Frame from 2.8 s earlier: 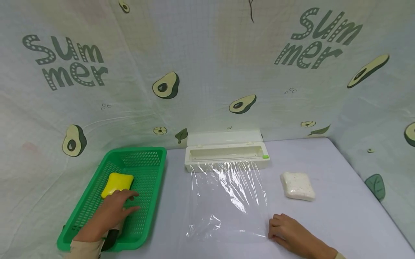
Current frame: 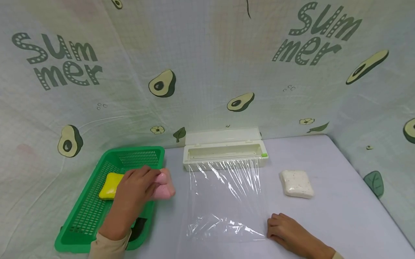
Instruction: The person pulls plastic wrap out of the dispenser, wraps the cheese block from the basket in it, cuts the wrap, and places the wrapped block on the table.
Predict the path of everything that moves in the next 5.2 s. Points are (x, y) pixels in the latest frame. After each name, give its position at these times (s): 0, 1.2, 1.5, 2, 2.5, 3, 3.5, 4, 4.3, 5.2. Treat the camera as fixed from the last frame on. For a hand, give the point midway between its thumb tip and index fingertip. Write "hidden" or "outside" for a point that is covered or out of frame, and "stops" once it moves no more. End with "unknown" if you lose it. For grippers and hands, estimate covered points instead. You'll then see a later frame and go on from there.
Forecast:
pink cheese block: (160, 184) (222, 213) (225, 214) (227, 212) (225, 208) (225, 208) (225, 208) (225, 208) (225, 208) (225, 203)
clear plastic wrap sheet: (226, 201) (226, 200) (226, 200) (227, 200) (227, 201) (227, 200) (227, 194) (227, 194) (226, 195) (227, 191)
left hand: (159, 183) (228, 208) (233, 209) (233, 205) (204, 226) (197, 237) (197, 221) (197, 218) (205, 218) (223, 214)
right hand: (272, 244) (270, 245) (270, 246) (270, 246) (269, 245) (270, 243) (268, 218) (265, 215) (258, 213) (236, 206)

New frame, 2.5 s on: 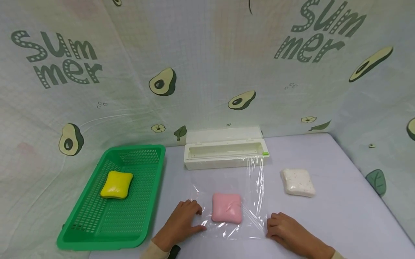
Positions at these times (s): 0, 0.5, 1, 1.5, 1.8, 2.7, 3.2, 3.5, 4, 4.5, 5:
pink cheese block: (227, 208) (227, 208) (227, 208) (227, 208) (227, 208) (226, 202) (228, 192) (225, 188) (224, 184) (225, 181) (226, 179)
clear plastic wrap sheet: (228, 199) (228, 199) (228, 192) (228, 193) (227, 194) (228, 189) (227, 183) (225, 182) (226, 180) stops
left hand: (205, 225) (198, 235) (198, 219) (198, 216) (206, 217) (224, 213) (222, 195) (223, 187) (221, 181) stops
right hand: (270, 244) (271, 241) (269, 217) (266, 214) (259, 212) (237, 205) (237, 188) (231, 190) (230, 186) (229, 185) (240, 174)

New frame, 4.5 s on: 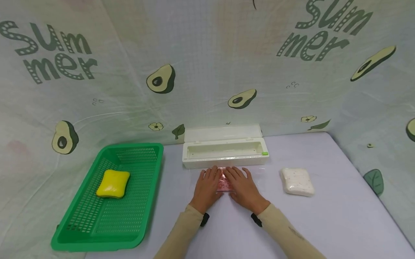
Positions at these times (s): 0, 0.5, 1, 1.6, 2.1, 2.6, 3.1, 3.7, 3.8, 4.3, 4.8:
green dispenser cutter slider: (265, 153) (265, 153) (265, 153) (265, 153) (265, 153) (265, 153) (266, 151) (262, 151) (261, 152) (257, 152) (256, 152)
left hand: (222, 184) (222, 181) (222, 182) (228, 178) (248, 167) (264, 156) (268, 153) (264, 154) (264, 155) (260, 156) (258, 156)
right hand: (228, 184) (239, 173) (266, 160) (267, 155) (264, 156) (268, 157) (267, 156) (263, 154) stops

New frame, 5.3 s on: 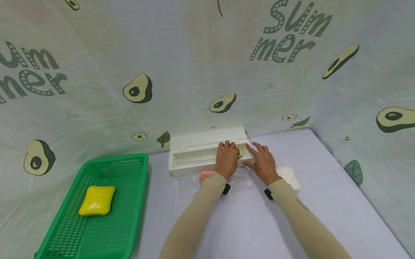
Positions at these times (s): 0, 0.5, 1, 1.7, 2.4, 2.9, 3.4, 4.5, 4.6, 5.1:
green dispenser cutter slider: (240, 155) (239, 155) (239, 156) (238, 155) (239, 156) (221, 158) (205, 160) (171, 164) stops
left hand: (241, 156) (240, 157) (239, 157) (240, 156) (241, 156) (224, 158) (205, 161) (174, 164) (179, 165) (185, 167)

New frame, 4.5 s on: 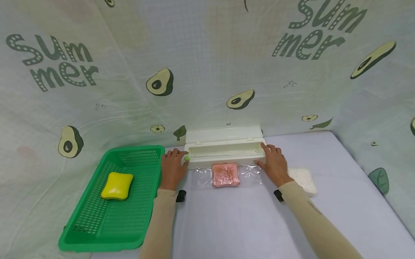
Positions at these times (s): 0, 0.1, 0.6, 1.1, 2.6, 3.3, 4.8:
pink cheese block: (226, 175) (226, 175) (226, 175) (226, 175) (226, 182) (227, 190) (226, 190)
clear plastic wrap sheet: (226, 175) (226, 175) (226, 175) (225, 178) (226, 182) (232, 198) (225, 187)
left hand: (189, 159) (194, 159) (200, 162) (199, 167) (225, 184) (229, 190) (226, 200)
right hand: (262, 154) (262, 154) (259, 158) (258, 169) (236, 183) (245, 197) (238, 193)

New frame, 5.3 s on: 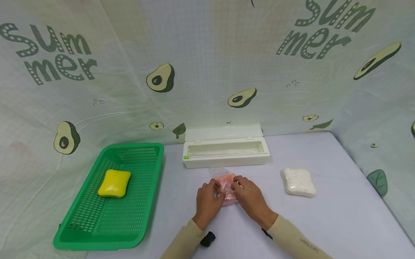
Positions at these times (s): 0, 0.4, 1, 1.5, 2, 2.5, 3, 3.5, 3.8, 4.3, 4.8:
pink cheese block: (226, 189) (226, 188) (226, 190) (228, 196) (229, 196) stops
clear plastic wrap sheet: (225, 186) (225, 186) (226, 187) (226, 191) (228, 191) (228, 190) (227, 190) (228, 190) (228, 190) (230, 195) (230, 197)
left hand: (223, 194) (220, 190) (226, 203) (226, 208) (222, 192) (218, 182) (217, 181) (219, 180) (219, 180) (224, 187) (228, 200)
right hand: (236, 192) (232, 197) (232, 200) (233, 205) (234, 192) (234, 183) (232, 178) (232, 178) (233, 178) (234, 183) (238, 193)

